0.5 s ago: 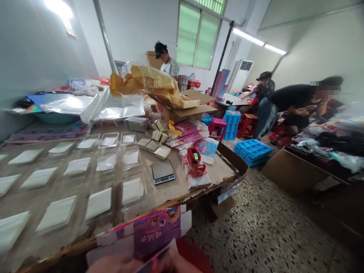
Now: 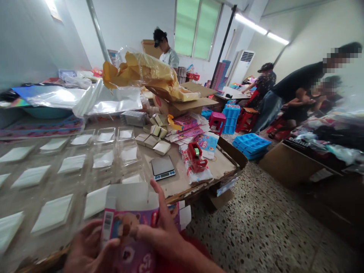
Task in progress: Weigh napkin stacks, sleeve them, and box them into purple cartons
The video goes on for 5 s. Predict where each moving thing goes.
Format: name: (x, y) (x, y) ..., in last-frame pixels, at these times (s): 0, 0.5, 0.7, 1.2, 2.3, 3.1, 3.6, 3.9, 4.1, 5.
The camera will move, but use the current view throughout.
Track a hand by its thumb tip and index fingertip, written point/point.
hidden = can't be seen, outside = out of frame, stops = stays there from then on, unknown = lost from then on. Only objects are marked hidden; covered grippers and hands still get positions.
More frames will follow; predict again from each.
purple cartoon-printed carton: (130, 235) (116, 258) (117, 255) (114, 238) (138, 221) (146, 242) (151, 257) outside outside outside
clear plastic tray of white napkins: (132, 180) (132, 180) (132, 180) (132, 180) (132, 180) (132, 180) (132, 180) (132, 180) (131, 188) (172, 227)
right hand: (128, 239)/(151, 184) (125, 208)/(115, 217) (134, 203)/(134, 184) (125, 202)/(123, 203) (198, 155)/(201, 161) (194, 194)/(197, 195) (162, 221)/(172, 210) (147, 189)/(154, 191) (145, 191)/(150, 185) (195, 217)/(188, 219)

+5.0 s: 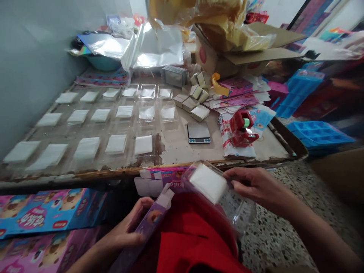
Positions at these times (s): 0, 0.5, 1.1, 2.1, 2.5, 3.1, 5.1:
purple cartoon-printed carton: (145, 231) (143, 211) hidden (155, 208) (159, 203) (170, 190) outside
clear plastic tray of white napkins: (209, 184) (180, 206) hidden hidden hidden hidden hidden
left hand: (149, 232)/(155, 207) (141, 242)/(143, 185) unknown
right hand: (233, 185)/(223, 183) (208, 192)/(196, 195) (167, 176)/(173, 158) (162, 186)/(155, 177) (169, 179)/(163, 175) (253, 127)/(255, 135) unknown

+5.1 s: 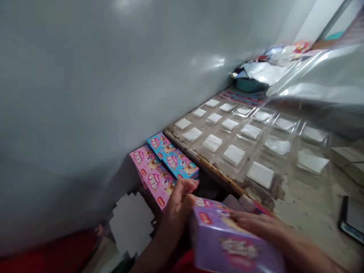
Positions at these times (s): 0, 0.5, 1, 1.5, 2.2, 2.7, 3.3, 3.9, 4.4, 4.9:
purple cartoon-printed carton: (230, 239) (163, 151) hidden hidden (172, 139) stops
purple cartoon-printed carton: (289, 254) (289, 254) (269, 246) (248, 227) (244, 227) (260, 248) (255, 253) (253, 254) (246, 246) (276, 234)
left hand: (190, 195)/(195, 188) (162, 144)/(161, 139) (242, 209)/(248, 201) (246, 206)/(254, 196) (307, 235)/(286, 223) (304, 197)/(299, 212) (305, 227)/(299, 232) (296, 224)/(307, 232) (302, 234)/(297, 225) outside

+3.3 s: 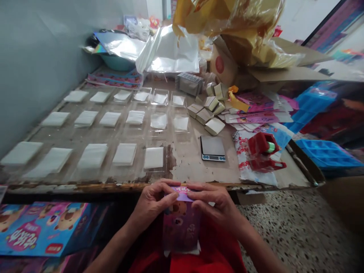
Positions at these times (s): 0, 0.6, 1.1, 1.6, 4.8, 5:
purple cartoon-printed carton: (181, 218) (176, 231) (188, 230) (211, 203) (171, 210) (173, 172)
left hand: (177, 194)/(176, 201) (169, 202)/(177, 200) (178, 200)/(180, 190) (198, 169)/(196, 171) (170, 226)/(166, 168) (156, 163)/(159, 150)
right hand: (196, 205)/(187, 196) (190, 210)/(182, 200) (296, 165)/(301, 149) (285, 155)/(283, 161) (191, 165)/(180, 154) (187, 164)/(187, 139)

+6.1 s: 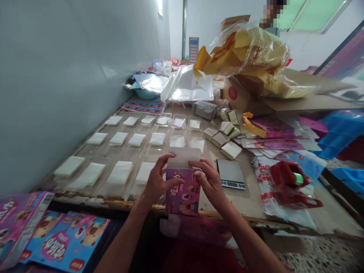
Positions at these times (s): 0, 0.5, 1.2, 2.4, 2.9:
purple cartoon-printed carton: (183, 188) (180, 183) (177, 184) hidden (222, 187)
left hand: (184, 180)/(174, 158) (180, 188)/(177, 172) (172, 186)/(172, 177) unknown
right hand: (195, 171)/(189, 166) (194, 191)/(184, 172) (188, 188)/(180, 173) (312, 192)/(308, 197) (320, 210)/(314, 221)

